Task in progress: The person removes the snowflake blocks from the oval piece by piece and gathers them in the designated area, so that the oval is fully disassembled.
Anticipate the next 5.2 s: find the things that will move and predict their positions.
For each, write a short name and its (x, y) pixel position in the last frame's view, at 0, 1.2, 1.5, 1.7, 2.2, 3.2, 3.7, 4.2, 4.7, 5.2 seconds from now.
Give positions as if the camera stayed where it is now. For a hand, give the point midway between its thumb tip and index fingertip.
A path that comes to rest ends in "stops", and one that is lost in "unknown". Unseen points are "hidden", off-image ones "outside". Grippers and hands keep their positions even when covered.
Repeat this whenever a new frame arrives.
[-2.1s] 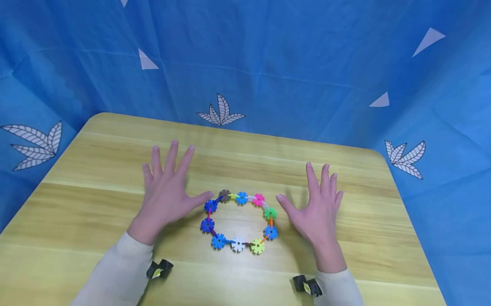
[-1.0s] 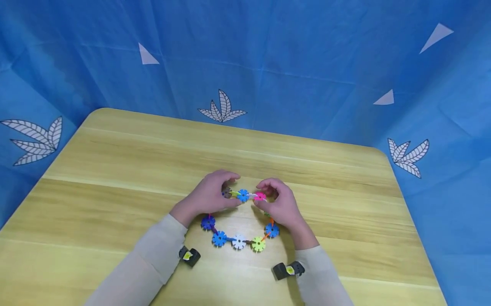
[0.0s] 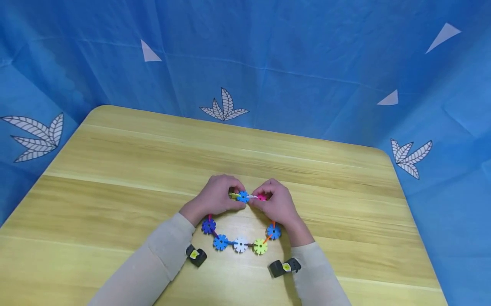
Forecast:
chain of colorful snowflake blocks: (240, 246) (237, 248) (232, 242) (231, 245) (230, 243) (246, 246) (245, 247) (242, 249) stops
green snowflake block: hidden hidden (276, 218) (272, 220) (271, 220) hidden hidden (273, 204) (272, 204) hidden
left hand: (247, 200) (246, 202) (234, 196) (236, 196) (237, 194) (236, 191) (242, 192) (252, 199) stops
right hand: (253, 199) (253, 202) (261, 200) (258, 201) (255, 202) (266, 200) (262, 200) stops

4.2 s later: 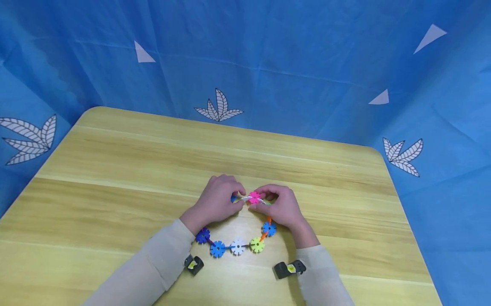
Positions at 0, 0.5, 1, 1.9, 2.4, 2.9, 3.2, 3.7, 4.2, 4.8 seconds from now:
white snowflake block: (245, 198) (245, 196) (246, 197) (230, 185) (214, 180) (198, 177) (194, 177) (190, 175) stops
left hand: (247, 199) (246, 198) (246, 200) (231, 190) (215, 185) (202, 181) (195, 181) (191, 174) (192, 174) (219, 189)

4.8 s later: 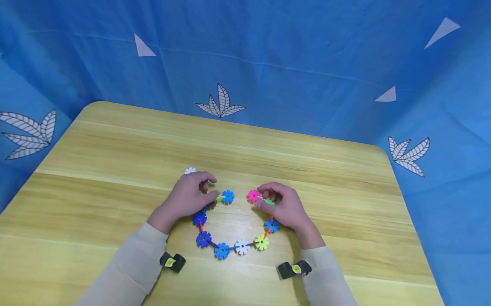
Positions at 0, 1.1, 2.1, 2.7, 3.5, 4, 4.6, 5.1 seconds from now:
chain of colorful snowflake blocks: (242, 247) (263, 250) (268, 252) stops
pink snowflake block: (253, 196) (248, 201) (248, 199) (249, 200) (236, 196) (237, 192) (228, 187) (208, 179)
left hand: (220, 187) (231, 194) (251, 201) (253, 202) (240, 199) (241, 195) (232, 190) (214, 181)

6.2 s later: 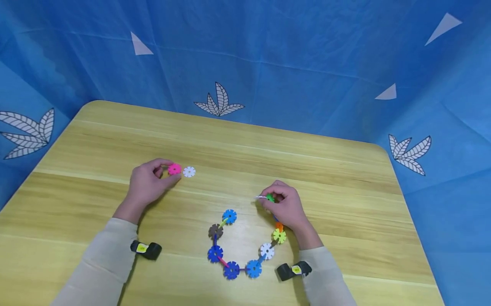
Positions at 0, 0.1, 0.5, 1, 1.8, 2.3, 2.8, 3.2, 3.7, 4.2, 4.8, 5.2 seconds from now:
chain of colorful snowflake blocks: (267, 252) (267, 252) (266, 251) (266, 251) (267, 252) (266, 251) (277, 250) (276, 250) (275, 249) (269, 245) (265, 246) (262, 248)
white snowflake block: (262, 197) (261, 197) (261, 197) (261, 197) (258, 200) (257, 199) (249, 209) (248, 207) (246, 205) (245, 196) stops
green snowflake block: (270, 199) (270, 199) (270, 199) (270, 199) (267, 200) (267, 201) (257, 203) (257, 202) (255, 202) (254, 196) stops
left hand: (180, 170) (179, 170) (177, 169) (177, 169) (177, 169) (177, 168) (177, 168) (184, 165) (223, 183) (245, 196) stops

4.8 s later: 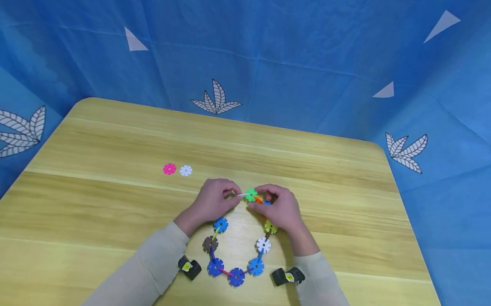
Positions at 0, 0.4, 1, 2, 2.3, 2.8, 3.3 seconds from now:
white snowflake block: (242, 195) (244, 196) (244, 197) (242, 198) (225, 190) (220, 189) (201, 185)
left hand: (244, 196) (244, 197) (246, 198) (241, 198) (226, 191) (221, 191) (203, 187)

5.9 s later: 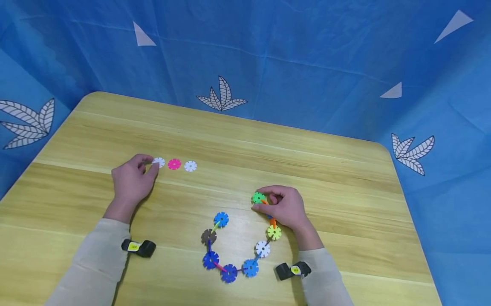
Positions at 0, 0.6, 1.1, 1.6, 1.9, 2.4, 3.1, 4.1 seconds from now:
chain of colorful snowflake blocks: (262, 249) (264, 251) (268, 249) (276, 245) stops
green snowflake block: (259, 198) (258, 200) (257, 199) (247, 204) stops
left hand: (159, 161) (162, 161) (181, 164) (216, 177) (244, 196) (250, 205) (253, 205) (251, 209)
right hand: (257, 199) (262, 203) (265, 209) (259, 209) (263, 210) (260, 208) stops

